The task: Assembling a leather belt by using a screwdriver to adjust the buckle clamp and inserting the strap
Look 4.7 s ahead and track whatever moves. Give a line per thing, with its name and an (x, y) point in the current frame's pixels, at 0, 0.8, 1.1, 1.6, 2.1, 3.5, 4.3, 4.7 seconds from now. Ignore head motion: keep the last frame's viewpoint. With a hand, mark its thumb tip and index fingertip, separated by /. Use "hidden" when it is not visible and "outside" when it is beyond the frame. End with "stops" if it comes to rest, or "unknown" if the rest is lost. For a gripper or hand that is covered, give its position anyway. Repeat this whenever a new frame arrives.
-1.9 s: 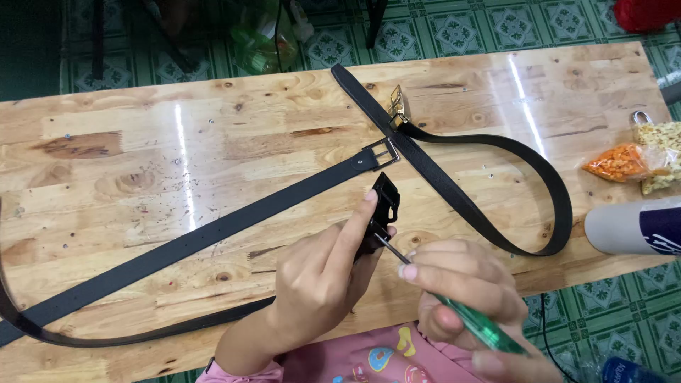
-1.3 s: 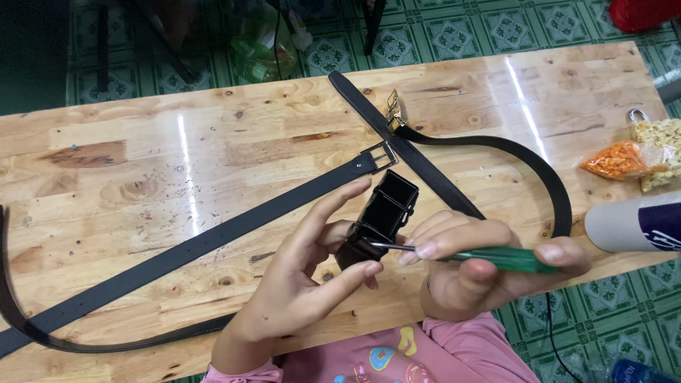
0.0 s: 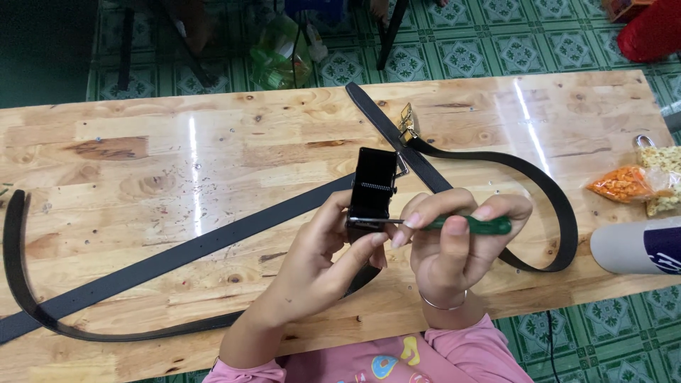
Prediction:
green-handled screwdriver: (434, 222) (450, 284) (460, 290) (466, 299) (476, 310) (300, 306) (456, 256) (431, 256)
black clamp buckle: (371, 191) (386, 256) (391, 259) (398, 277) (402, 280) hidden (393, 297) (390, 284)
black leather belt strap: (186, 328) (178, 324) (185, 324) (191, 324) (183, 328) (156, 359) (164, 353) (167, 338)
left hand: (378, 239)/(379, 207) (386, 288)/(380, 244) (394, 297)/(370, 248) (403, 316)/(400, 260) (402, 318)/(402, 262) (371, 291)/(369, 245) (390, 338)/(370, 299) (394, 322)/(357, 297)
right hand: (457, 216)/(477, 217) (468, 296)/(498, 287) (484, 298)/(508, 299) (493, 315)/(523, 306) (506, 323)/(537, 324) (302, 286)/(272, 286) (406, 275)/(410, 237) (403, 271)/(414, 274)

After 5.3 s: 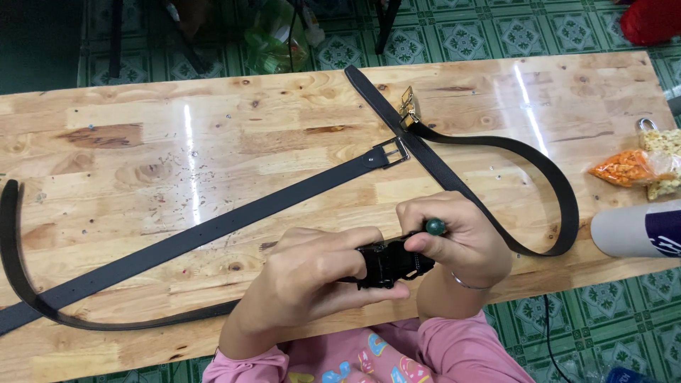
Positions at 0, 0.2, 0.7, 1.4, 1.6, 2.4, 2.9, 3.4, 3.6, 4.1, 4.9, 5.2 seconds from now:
green-handled screwdriver: (434, 227) (436, 227) (433, 230) (444, 218) (445, 218) (445, 221) (455, 233) (445, 217) (435, 211) (441, 254) (425, 257) (425, 243)
black clamp buckle: (394, 262) (395, 264) (392, 265) (400, 255) (400, 252) (397, 250) (409, 267) (404, 263) (381, 251) (403, 255) (392, 251) (391, 239)
black leather belt strap: (176, 318) (178, 320) (178, 319) (179, 318) (183, 316) (174, 324) (176, 325) (171, 332) (169, 332) (174, 330) (172, 328) (182, 329)
left hand: (402, 299)/(354, 276) (400, 303)/(354, 273) (398, 303)/(351, 285) (360, 285)/(347, 240) (362, 285)/(344, 249) (356, 285)/(351, 248) (361, 297)/(363, 285) (360, 293)/(361, 280) (355, 279)/(362, 261) (358, 278)/(369, 264) (350, 285)/(352, 251) (346, 242)/(347, 245)
right hand: (409, 242)/(421, 250) (412, 243)/(424, 250) (406, 245)/(418, 252) (416, 231)/(426, 245) (416, 228)/(427, 243) (414, 228)/(424, 244) (424, 246)/(434, 258) (413, 229)/(432, 247) (394, 228)/(383, 204) (381, 287)/(371, 241) (367, 275)/(367, 235) (375, 255)/(376, 223)

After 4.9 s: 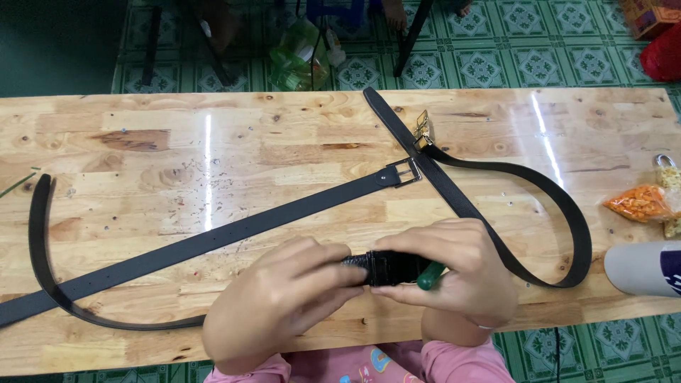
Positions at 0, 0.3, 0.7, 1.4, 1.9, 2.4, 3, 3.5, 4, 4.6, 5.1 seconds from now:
green-handled screwdriver: (431, 276) (432, 262) (429, 261) (456, 239) (475, 287) (480, 287) (476, 298) (476, 291) (484, 308) (495, 330) (470, 327)
black clamp buckle: (399, 267) (399, 255) (397, 242) (404, 242) (422, 266) (428, 263) (428, 285) (424, 277) (423, 266) (405, 233) (391, 218)
black leather belt strap: (189, 322) (197, 325) (201, 324) (197, 331) (197, 330) (198, 328) (202, 326) (195, 322) (193, 321) (206, 322) (216, 324)
left hand: (357, 296)/(361, 264) (356, 255)/(357, 258) (365, 239)/(361, 251) (355, 241)/(361, 250) (368, 244)/(366, 253) (369, 238)/(373, 244) (376, 268)/(370, 263) (366, 267)/(367, 261) (364, 281)/(369, 266) (367, 267)/(366, 251) (361, 249)/(364, 233)
right hand: (374, 289)/(376, 249) (383, 270)/(386, 239) (384, 246)/(379, 225) (388, 285)/(390, 220) (373, 291)/(392, 242) (376, 281)/(403, 237) (369, 291)/(396, 255) (374, 295)/(395, 252) (382, 301)/(391, 248) outside/(525, 337) (495, 345)/(459, 317)

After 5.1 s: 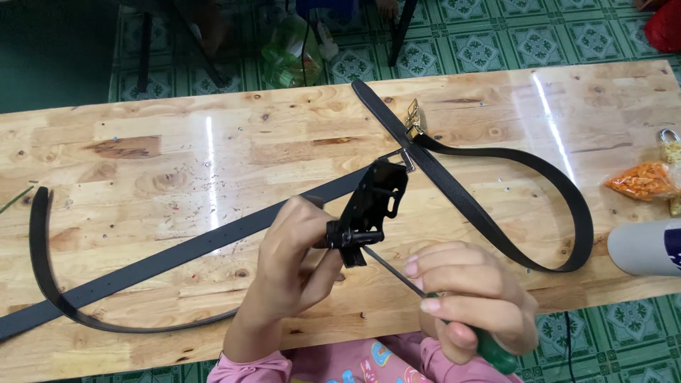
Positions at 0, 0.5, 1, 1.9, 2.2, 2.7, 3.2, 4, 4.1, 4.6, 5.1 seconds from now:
green-handled screwdriver: (445, 317) (428, 305) (402, 308) (376, 290) (465, 282) (416, 224) (433, 241) (528, 260) (529, 262) (495, 280) (456, 248)
black clamp buckle: (368, 210) (358, 210) (339, 206) (291, 197) (334, 201) (377, 232) (396, 231) (507, 237) (511, 238) (469, 259) (423, 224)
black leather belt strap: (191, 324) (188, 327) (185, 329) (183, 331) (184, 332) (191, 332) (188, 330) (175, 331) (173, 331) (169, 334) (169, 340)
left hand: (339, 243)/(340, 227) (336, 239)/(332, 228) (324, 242)/(317, 228) (314, 244)/(299, 259) (334, 253)/(316, 238) (354, 279)/(345, 268) (358, 269)/(351, 262) (372, 278)/(360, 246) (366, 279)/(360, 248) (359, 264)/(350, 232) (364, 275)/(349, 242)
right hand: (466, 334)/(435, 307) (438, 333)/(403, 289) (398, 338)/(373, 290) (379, 332)/(344, 283) (524, 327)/(443, 287) (414, 253)/(351, 235) (404, 256)/(376, 214) (526, 271)/(507, 209) (527, 272)/(510, 212) (468, 296)/(465, 231) (434, 246)/(419, 201)

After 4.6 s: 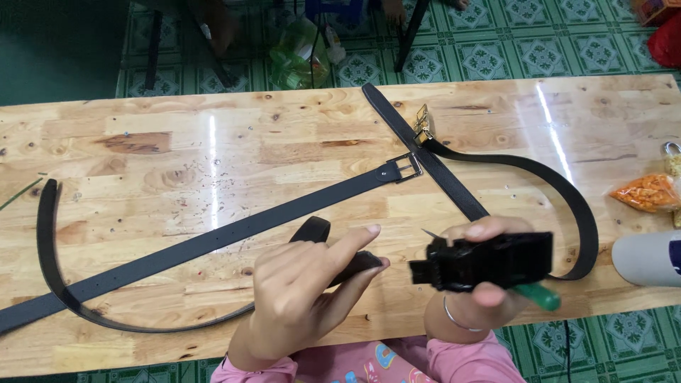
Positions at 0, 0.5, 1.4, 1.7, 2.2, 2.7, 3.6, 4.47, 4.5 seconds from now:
green-handled screwdriver: (513, 283) (475, 251) (446, 249) (462, 231) (471, 256) (471, 258) (437, 211) (455, 212) (454, 211)
black clamp buckle: (486, 262) (442, 226) (416, 223) (422, 222) (449, 223) (442, 235) (430, 217) (417, 219) (417, 218)
left hand: (379, 263)/(372, 231) (384, 274)/(371, 242) (311, 281)/(343, 231) (355, 276)/(357, 253) (349, 257)/(346, 233) (352, 250)/(356, 223) (359, 263)/(366, 235) (361, 262)/(377, 230) (361, 262)/(377, 230)
right hand: (487, 298)/(482, 234) (455, 247)/(436, 204) (410, 240)/(403, 203) (441, 232)/(402, 206) (430, 229)/(444, 197) (433, 246)/(438, 214) (452, 207)/(435, 196) (431, 218)/(411, 212) (431, 217)/(412, 211)

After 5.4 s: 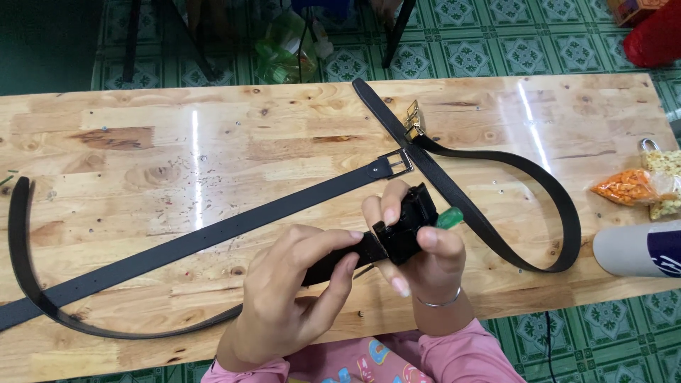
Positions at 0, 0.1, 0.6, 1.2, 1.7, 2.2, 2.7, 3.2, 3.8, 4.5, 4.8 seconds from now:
green-handled screwdriver: (436, 226) (439, 229) (438, 243) (442, 246) (449, 262) (444, 277) (441, 290) (482, 277) (487, 291) (474, 294) (467, 289)
black clamp buckle: (405, 224) (407, 226) (412, 232) (410, 237) (419, 248) (420, 251) (418, 265) (438, 247) (446, 265) (437, 261) (436, 258)
black leather belt strap: (181, 331) (180, 331) (180, 334) (178, 336) (177, 335) (186, 334) (193, 334) (204, 327) (222, 321) stops
left hand: (353, 258)/(349, 236) (352, 259)/(349, 238) (356, 263)/(348, 248) (359, 272)/(350, 257) (361, 280)/(353, 265) (356, 268)/(350, 257) (355, 278)/(330, 271) (377, 268)/(379, 271) (387, 279)/(389, 279) (380, 267)/(385, 265) (384, 273)/(375, 264)
right hand: (421, 234)/(395, 222) (419, 237)/(394, 225) (412, 252)/(391, 230) (403, 248)/(385, 236) (396, 250)/(381, 245) (394, 246)/(386, 234) (388, 256)/(372, 249) (479, 271)/(410, 229) (482, 272)/(413, 247) (458, 273)/(408, 246) (448, 268)/(406, 241)

